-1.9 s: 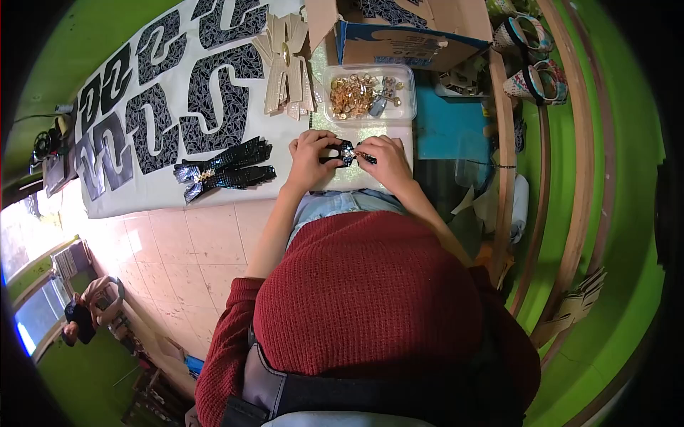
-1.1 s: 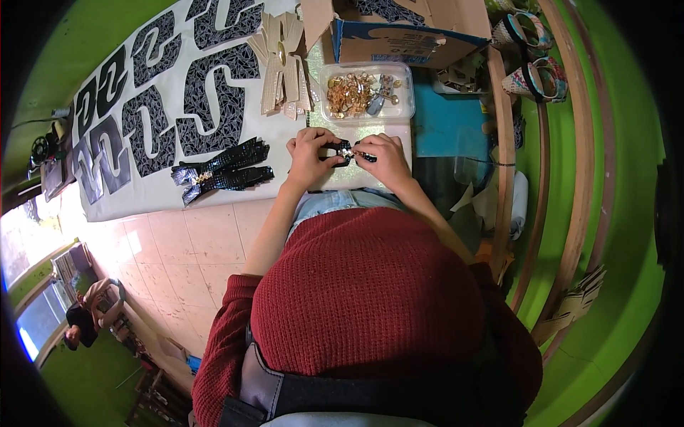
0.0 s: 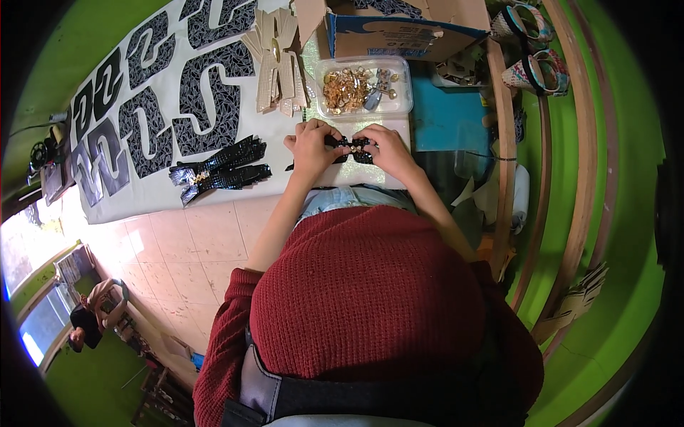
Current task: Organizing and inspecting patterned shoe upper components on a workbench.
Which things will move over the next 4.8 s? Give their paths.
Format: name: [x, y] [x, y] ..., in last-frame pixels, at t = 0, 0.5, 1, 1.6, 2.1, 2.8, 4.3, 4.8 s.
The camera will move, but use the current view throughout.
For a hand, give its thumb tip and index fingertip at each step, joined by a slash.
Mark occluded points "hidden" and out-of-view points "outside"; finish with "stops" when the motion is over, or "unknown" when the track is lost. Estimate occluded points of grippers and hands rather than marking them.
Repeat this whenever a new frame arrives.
glossy black shoe strap with gold ornament: [351, 149] [349, 150] [350, 150] [350, 150] [348, 149] [347, 153] [217, 178] [197, 177]
left hand: [347, 152]/[337, 139] [344, 155]/[332, 145] [345, 155]/[336, 143] [343, 152]/[336, 140] [337, 155]/[333, 136] [335, 158]/[333, 143] [211, 170]/[209, 164] [184, 164]/[180, 159]
right hand: [363, 149]/[356, 138] [355, 151]/[362, 143] [358, 153]/[364, 149] [356, 151]/[366, 146] [357, 150]/[362, 147] [360, 157]/[360, 138] [260, 164]/[258, 152] [218, 157]/[224, 152]

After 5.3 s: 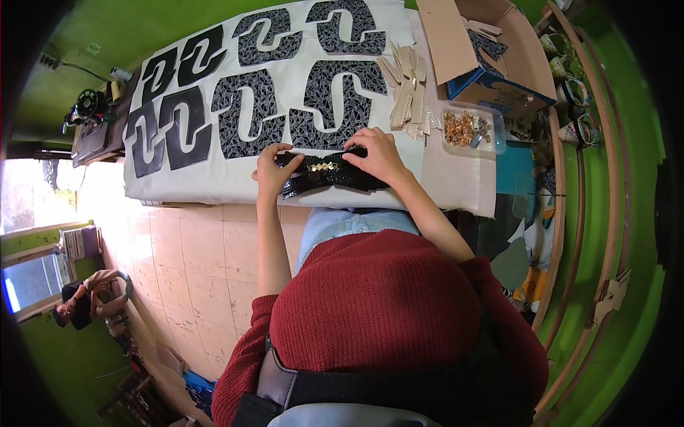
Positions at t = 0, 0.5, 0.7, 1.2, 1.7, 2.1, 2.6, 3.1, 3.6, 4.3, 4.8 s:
beige bow-shaped shoe strap: [484, 29] [484, 29] [484, 29] [484, 29] [466, 24] [481, 14] [514, 46] [471, 145] [448, 176] [450, 175] [458, 174]
beige bow-shaped shoe strap: hidden hidden hidden hidden [460, 28] [475, 17] [498, 32] [459, 140] hidden hidden hidden
left hand: [299, 158]/[289, 150] [353, 130]/[348, 121] [432, 108]/[431, 91] [470, 43]/[464, 30] [455, 53]/[453, 39] [480, 12]/[478, 27] [499, 46]/[501, 48] [469, 155]/[466, 150] [420, 187]/[397, 163] [437, 187]/[445, 168] [451, 168]/[450, 157]
right hand: [347, 158]/[351, 150] [436, 131]/[434, 125] [506, 96]/[504, 91] [494, 41]/[486, 36] [484, 43]/[482, 44] [496, 20]/[493, 22] [528, 83]/[526, 73] [478, 168]/[486, 130] [462, 195]/[455, 168] [462, 191]/[462, 168] [481, 146]/[479, 139]

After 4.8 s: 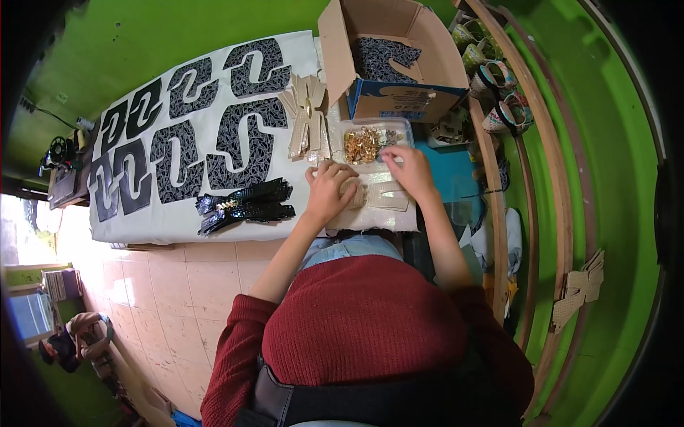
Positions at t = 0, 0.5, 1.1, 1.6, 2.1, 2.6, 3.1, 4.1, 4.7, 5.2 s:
small gold chain ornament: hidden [371, 138] [373, 171] [365, 196] stops
left hand: [357, 187]/[355, 177] [364, 155]/[368, 144] [363, 178]/[362, 160] [362, 200]/[362, 193] [362, 203]/[358, 195] [356, 206]/[355, 187] stops
right hand: [385, 159]/[384, 152] [380, 141]/[378, 134] [383, 173]/[374, 168] [373, 197]/[371, 188] stops

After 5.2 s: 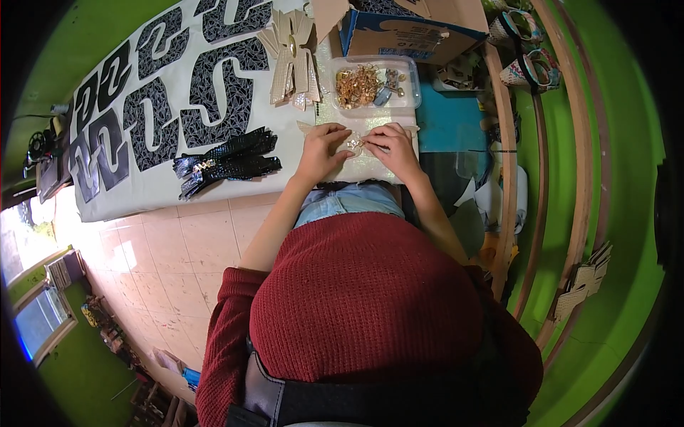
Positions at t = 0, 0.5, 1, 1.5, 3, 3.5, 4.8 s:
beige bow-shaped shoe strap: [355, 144] [358, 144] [365, 142] [362, 143] [360, 142] [364, 146] [301, 50]
small gold chain ornament: [355, 143] [360, 142] [365, 142] [361, 144] [360, 143] [364, 148] [301, 48]
left hand: [349, 155]/[349, 131] [355, 148]/[350, 128] [356, 143]/[348, 129] [355, 146]/[348, 130] [359, 152]/[353, 129] [356, 153]/[354, 134] [300, 65]/[278, 45]
right hand: [368, 146]/[365, 140] [367, 147]/[365, 140] [400, 131]/[394, 123] [369, 146]/[380, 133] [370, 146]/[376, 130] [378, 152]/[383, 142] [312, 57]/[316, 39]

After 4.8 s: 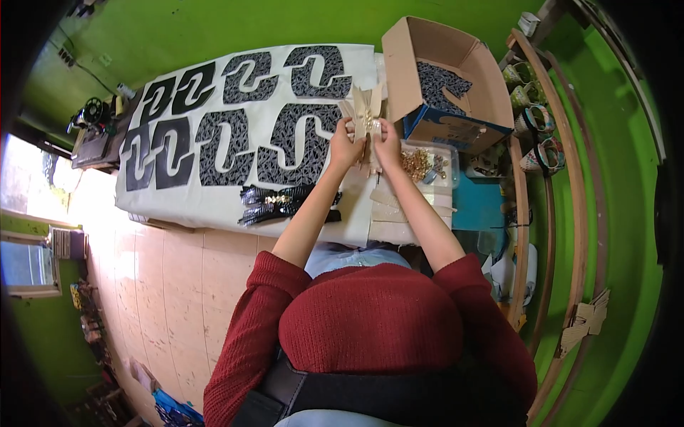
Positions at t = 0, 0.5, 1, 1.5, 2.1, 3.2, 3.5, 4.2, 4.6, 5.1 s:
small gold chain ornament: hidden hidden hidden hidden hidden hidden hidden [416, 157] [435, 140] [434, 154]
left hand: [365, 139]/[349, 117] [359, 153]/[347, 127] [396, 208]/[401, 196] [399, 185]/[397, 160] [412, 164]/[410, 159] [399, 171]/[401, 167] [398, 173]/[403, 168] [403, 175]/[408, 169] [400, 185]/[407, 182] [403, 171]/[409, 156]
right hand: [374, 134]/[379, 119] [376, 150]/[379, 127] [435, 172]/[433, 168] [413, 173]/[419, 166] [427, 170]/[426, 163] [432, 158]/[431, 151] [431, 155]/[429, 149] [419, 158]/[419, 154] [444, 146]/[443, 143] [443, 161]/[436, 156]

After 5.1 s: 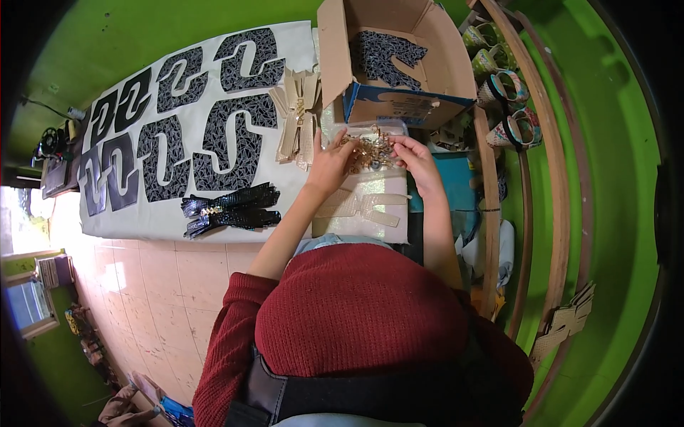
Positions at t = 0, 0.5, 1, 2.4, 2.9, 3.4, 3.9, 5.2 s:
small gold chain ornament: [385, 137] [409, 141] [403, 150] [356, 204] stops
left hand: [351, 158]/[357, 141] [370, 148]/[371, 141] [330, 150]/[333, 141] [349, 205]/[343, 201] [345, 218]/[344, 197] [345, 218]/[345, 197] [344, 219]/[345, 197] [347, 213]/[349, 198]
right hand: [395, 144]/[387, 139] [419, 151]/[412, 144] [412, 158]/[406, 152] [365, 206]/[365, 199] stops

